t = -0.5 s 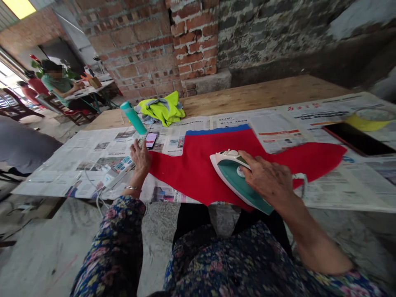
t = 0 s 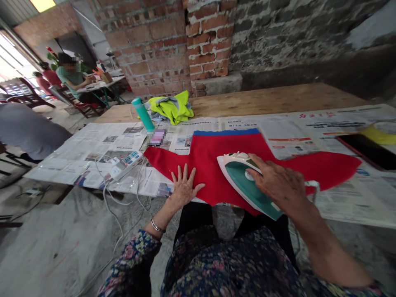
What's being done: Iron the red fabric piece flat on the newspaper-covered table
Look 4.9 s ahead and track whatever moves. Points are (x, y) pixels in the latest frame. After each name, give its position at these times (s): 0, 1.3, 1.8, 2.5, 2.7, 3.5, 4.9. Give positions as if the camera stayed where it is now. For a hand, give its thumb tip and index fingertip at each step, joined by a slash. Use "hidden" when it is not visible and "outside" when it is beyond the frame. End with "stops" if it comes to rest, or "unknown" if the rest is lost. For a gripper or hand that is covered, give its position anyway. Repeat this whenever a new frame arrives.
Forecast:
white and teal iron: (249, 184) (266, 181) (255, 179) (207, 162) (193, 174) (173, 164) (295, 180)
left hand: (201, 185)/(194, 169) (158, 158)/(156, 152) (168, 154)/(173, 151) (241, 217)/(234, 188) (244, 206)/(241, 189) (245, 208)/(248, 198) (219, 198)/(233, 193)
right hand: (249, 168)/(248, 156) (267, 163)/(264, 154) (256, 165)/(250, 156) (205, 153)/(197, 142) (188, 165)/(182, 158) (169, 155)/(167, 148) (306, 174)/(295, 155)

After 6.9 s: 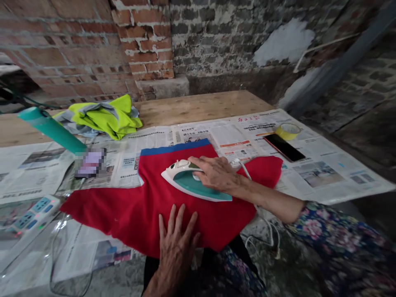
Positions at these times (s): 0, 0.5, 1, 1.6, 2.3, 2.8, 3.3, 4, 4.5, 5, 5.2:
white and teal iron: (196, 181) (181, 159) (192, 159) (169, 184) (197, 146) (220, 171) (183, 217) (231, 199) (228, 196) (224, 193) (220, 186)
red fabric piece with blue hem: (179, 200) (179, 200) (179, 200) (179, 200) (179, 200) (179, 200) (179, 200) (179, 200) (180, 194) (180, 188) (179, 180)
left hand: (193, 228)/(193, 214) (163, 218)/(170, 205) (129, 190)/(129, 188) (190, 247)/(188, 220) (190, 254)/(190, 220) (165, 227)/(168, 212) (129, 216)/(138, 200) (167, 199)/(175, 196) (180, 150)/(178, 144) (185, 145)/(185, 141) (183, 140)/(184, 137)
right hand: (195, 173)/(185, 161) (180, 151)/(176, 143) (192, 149)/(187, 142) (166, 176)/(158, 163) (194, 135)/(193, 128) (224, 162)/(217, 149) (193, 211)/(175, 199) (234, 184)/(224, 171) (229, 185)/(222, 174) (233, 182)/(223, 176) (229, 179)/(220, 171)

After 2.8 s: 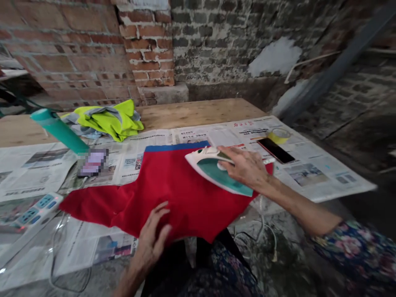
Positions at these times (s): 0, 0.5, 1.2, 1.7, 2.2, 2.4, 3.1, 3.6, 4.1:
white and teal iron: (218, 171) (183, 213) (228, 197) (225, 194) (221, 191) (217, 184) (215, 184) (224, 186) (252, 181)
red fabric piece with blue hem: (176, 190) (176, 190) (176, 190) (179, 194) (180, 188) (178, 181) (178, 171) (174, 181) (174, 181)
left hand: (165, 223)/(168, 209) (130, 214)/(139, 199) (167, 198)/(174, 195) (179, 152)/(178, 146) (184, 148)/(184, 144) (182, 143)/(184, 141) (172, 172)/(173, 166) (173, 208)/(185, 200) (161, 211)/(180, 204)
right hand: (221, 162)/(215, 150) (192, 207)/(175, 196) (231, 183)/(221, 171) (226, 184)/(220, 174) (229, 180)/(220, 175) (225, 177)/(217, 171) (214, 174)/(214, 170) (224, 170)/(223, 164) (255, 168)/(255, 161)

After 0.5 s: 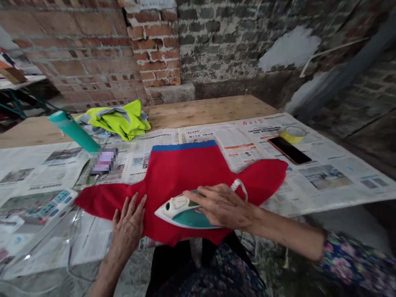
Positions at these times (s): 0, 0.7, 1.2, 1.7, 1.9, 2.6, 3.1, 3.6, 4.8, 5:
white and teal iron: (189, 212) (235, 198) (232, 194) (228, 191) (224, 184) (222, 184) (231, 186) (262, 181) (305, 175) (299, 171)
red fabric piece with blue hem: (186, 186) (186, 186) (186, 192) (186, 187) (184, 180) (184, 170) (180, 181) stops
left hand: (138, 211)/(146, 197) (173, 196)/(180, 194) (186, 151)/(184, 145) (191, 147)/(190, 143) (189, 142)/(190, 139) (178, 171)/(180, 164) (180, 207)/(191, 199) (167, 209)/(186, 203) (222, 225)/(232, 210) (224, 229)/(231, 213)
right hand: (198, 207)/(181, 195) (238, 183)/(229, 170) (233, 184)/(227, 174) (237, 181)/(228, 175) (233, 177)/(224, 171) (221, 174)/(221, 170) (232, 169)/(230, 163) (265, 168)/(265, 161) (309, 157)/(316, 154) (302, 157)/(308, 151)

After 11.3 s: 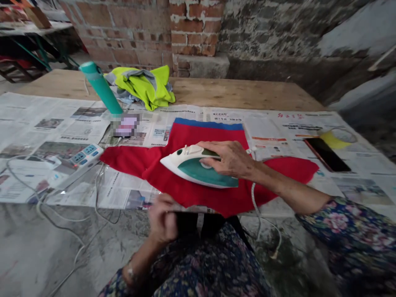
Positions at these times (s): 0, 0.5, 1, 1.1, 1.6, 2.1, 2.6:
white and teal iron: (199, 167) (219, 196) (259, 189) (238, 179) (229, 187) (292, 178) (323, 173)
left hand: (170, 209)/(175, 206) (154, 172)/(156, 160) (146, 161)/(143, 149) (145, 158)/(143, 144) (147, 146)/(139, 150) (226, 210)/(239, 189) (227, 215)/(245, 201)
right hand: (201, 160)/(192, 146) (224, 192)/(209, 178) (258, 181)/(245, 164) (239, 174)/(229, 157) (231, 184)/(222, 166) (300, 167)/(300, 154) (336, 157)/(343, 149)

